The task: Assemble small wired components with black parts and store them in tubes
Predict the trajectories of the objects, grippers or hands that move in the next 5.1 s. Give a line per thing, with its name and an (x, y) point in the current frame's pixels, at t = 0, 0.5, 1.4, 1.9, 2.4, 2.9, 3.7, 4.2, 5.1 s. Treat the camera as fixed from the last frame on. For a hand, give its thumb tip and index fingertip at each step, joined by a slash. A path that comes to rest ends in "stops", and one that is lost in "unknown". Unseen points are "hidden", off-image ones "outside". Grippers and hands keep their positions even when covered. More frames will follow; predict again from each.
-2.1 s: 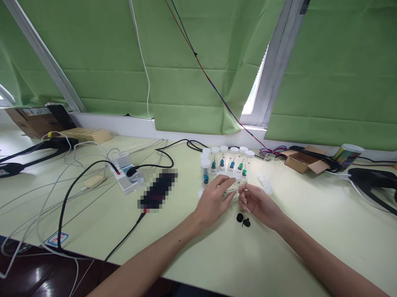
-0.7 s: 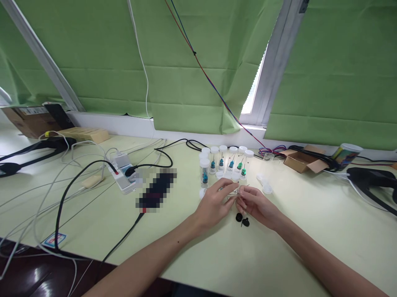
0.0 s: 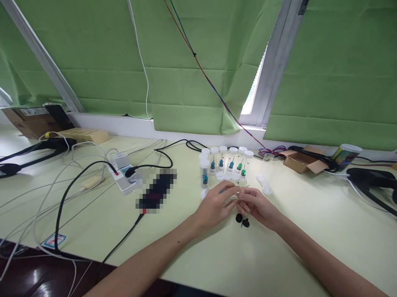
clear plastic tube: (231, 196) (223, 185) (211, 176) (213, 177) (217, 177) (217, 177) (215, 191) (216, 191) (228, 187)
wired component with black part: (235, 196) (216, 190) hidden hidden hidden hidden (215, 195) (217, 197) hidden
left hand: (236, 199)/(244, 192) (230, 185)/(231, 174) (219, 175)/(213, 166) (221, 175)/(214, 168) (224, 177)/(218, 170) (226, 178)/(220, 171) (208, 167)/(219, 170) (223, 172)/(222, 173) (230, 190)/(232, 177)
right hand: (238, 194)/(247, 204) (241, 187)/(246, 198) (239, 196)/(237, 195) (240, 196)/(238, 195) (243, 194)/(241, 197) (244, 194)/(243, 199) (246, 193)/(244, 199) (247, 193)/(245, 198) (246, 188)/(240, 189)

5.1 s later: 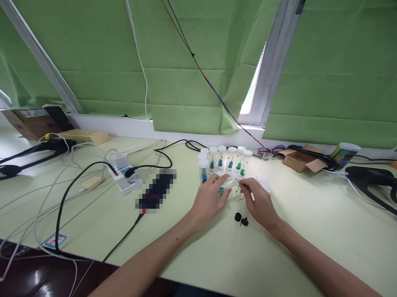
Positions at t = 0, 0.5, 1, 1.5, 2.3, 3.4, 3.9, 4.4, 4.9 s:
clear plastic tube: (227, 186) (228, 187) (229, 190) (229, 189) (209, 186) (234, 208) (236, 210) (236, 208) (222, 188)
white tube cap: hidden hidden hidden hidden hidden (219, 176) (218, 177) (219, 185) hidden
wired component with black part: hidden hidden hidden hidden (212, 189) (229, 210) (229, 212) (229, 210) (219, 195)
left hand: (229, 189)/(231, 176) (229, 192)/(232, 179) (232, 193)/(235, 180) (233, 193)/(236, 180) (210, 166)/(210, 165) (244, 212)/(243, 192) (245, 212)/(243, 195) (243, 208)/(242, 191) (232, 185)/(226, 177)
right hand: (245, 187)/(239, 188) (246, 188)/(236, 184) (244, 190)/(236, 185) (246, 191)/(237, 183) (241, 189)/(237, 188) (231, 190)/(222, 178) (226, 189)/(216, 175) (229, 193)/(225, 190) (233, 189)/(227, 188)

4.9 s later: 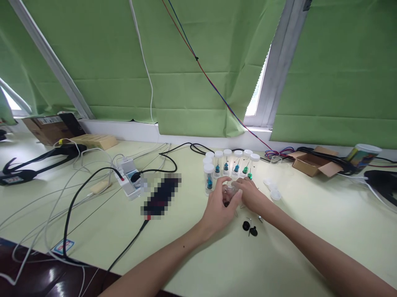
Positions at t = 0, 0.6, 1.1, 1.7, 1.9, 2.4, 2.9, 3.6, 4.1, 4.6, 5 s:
white tube cap: hidden (237, 169) (235, 174) (234, 176) (234, 177) (241, 182) (239, 179) (241, 184) stops
wired component with black part: (226, 201) (224, 193) (227, 198) (226, 197) (227, 197) (230, 201) (228, 200) hidden hidden hidden hidden
left hand: (239, 192)/(234, 182) (234, 187)/(232, 182) (239, 190)/(236, 184) (238, 190)/(237, 184) (239, 191)/(238, 184) (241, 195)/(238, 181) (236, 192)/(238, 182) (231, 190)/(236, 189) (231, 190)/(235, 194) stops
right hand: (240, 194)/(234, 193) (240, 168)/(236, 170) (237, 170)/(239, 171) (234, 176)/(231, 174) (234, 178)/(228, 177) (240, 187)/(237, 184) (234, 195)/(225, 173) (230, 188)/(225, 184) (231, 184)/(228, 183) (232, 183)/(230, 183) (233, 181)/(231, 183)

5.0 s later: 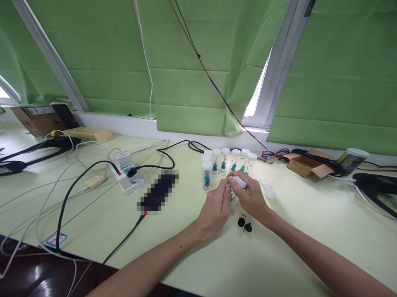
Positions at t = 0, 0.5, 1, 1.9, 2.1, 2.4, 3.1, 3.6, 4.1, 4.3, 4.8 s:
clear plastic tube: (232, 191) (230, 193) (230, 192) (234, 189) (235, 190) (235, 192) (238, 196) (239, 198) (239, 198) (238, 197) (235, 194)
white tube cap: (239, 181) (238, 179) (237, 180) (249, 166) (251, 168) (254, 172) (255, 176) (257, 178) (256, 177) (256, 178) (252, 174)
wired component with black part: hidden (227, 197) (227, 196) (230, 194) (231, 196) (231, 198) (233, 201) (234, 203) (234, 203) (234, 203) (231, 200)
left hand: (230, 187)/(235, 190) (237, 196)/(235, 188) (236, 195)/(235, 190) (239, 194)/(232, 179) (240, 195)/(233, 181) (240, 196)/(236, 183) (242, 202)/(239, 187) (243, 204)/(239, 189) (243, 204)/(239, 190) (243, 204)/(239, 190) (240, 199)/(237, 186)
right hand: (231, 179)/(228, 180) (228, 178)/(227, 182) (229, 177)/(227, 182) (236, 166)/(236, 164) (237, 169)/(235, 163) (239, 172)/(241, 173) (244, 173)/(249, 182) (247, 175)/(250, 183) (247, 174)/(250, 183) (248, 174)/(249, 183) (240, 173)/(242, 175)

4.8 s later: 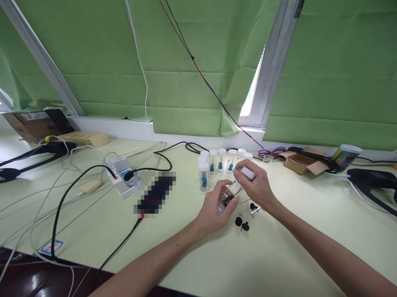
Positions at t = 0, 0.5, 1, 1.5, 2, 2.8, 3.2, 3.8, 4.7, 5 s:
clear plastic tube: (231, 194) (232, 195) (232, 196) (228, 187) (236, 166) (230, 172) (230, 171) (229, 167) stops
white tube cap: (247, 173) (246, 175) (247, 175) (241, 167) (248, 151) (233, 162) (233, 160) (230, 157) stops
wired component with black part: (227, 200) (228, 201) (228, 202) (224, 195) (232, 171) (228, 177) (229, 177) (228, 174) stops
left hand: (237, 199)/(233, 186) (236, 199)/(234, 188) (236, 201)/(234, 189) (232, 193)/(224, 181) (228, 193)/(227, 187) (243, 215)/(242, 222) (243, 216)/(241, 224) (242, 217)/(239, 225) (221, 191)/(222, 197) (216, 197)/(216, 199)
right hand: (235, 173)/(237, 175) (232, 176)/(233, 177) (233, 177)/(234, 179) (228, 175)/(229, 166) (235, 165)/(243, 166) (227, 172)/(234, 175) (227, 171)/(231, 171) (228, 178)/(229, 173) (228, 185)/(218, 183) (229, 187)/(216, 186)

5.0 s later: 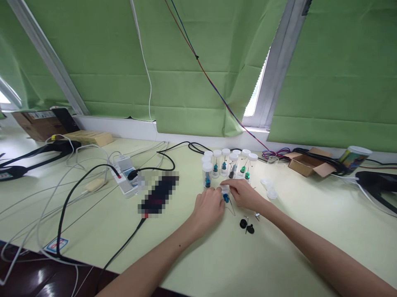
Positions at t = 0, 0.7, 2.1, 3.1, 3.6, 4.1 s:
white tube cap: (225, 190) (227, 190) (235, 190) (238, 184) (239, 180) (239, 180)
blue wired component: (226, 199) (226, 201) (229, 193) (230, 191) (233, 193) (238, 195)
left hand: (219, 198)/(220, 200) (228, 201)/(226, 201) (227, 196)/(227, 198) (228, 194)/(232, 192) (231, 194)/(234, 194) (234, 196)/(237, 195)
right hand: (233, 188)/(219, 186) (230, 191)/(222, 189) (238, 184)/(241, 192) (233, 185)/(231, 192) (252, 194)/(249, 195) (250, 203)/(246, 201)

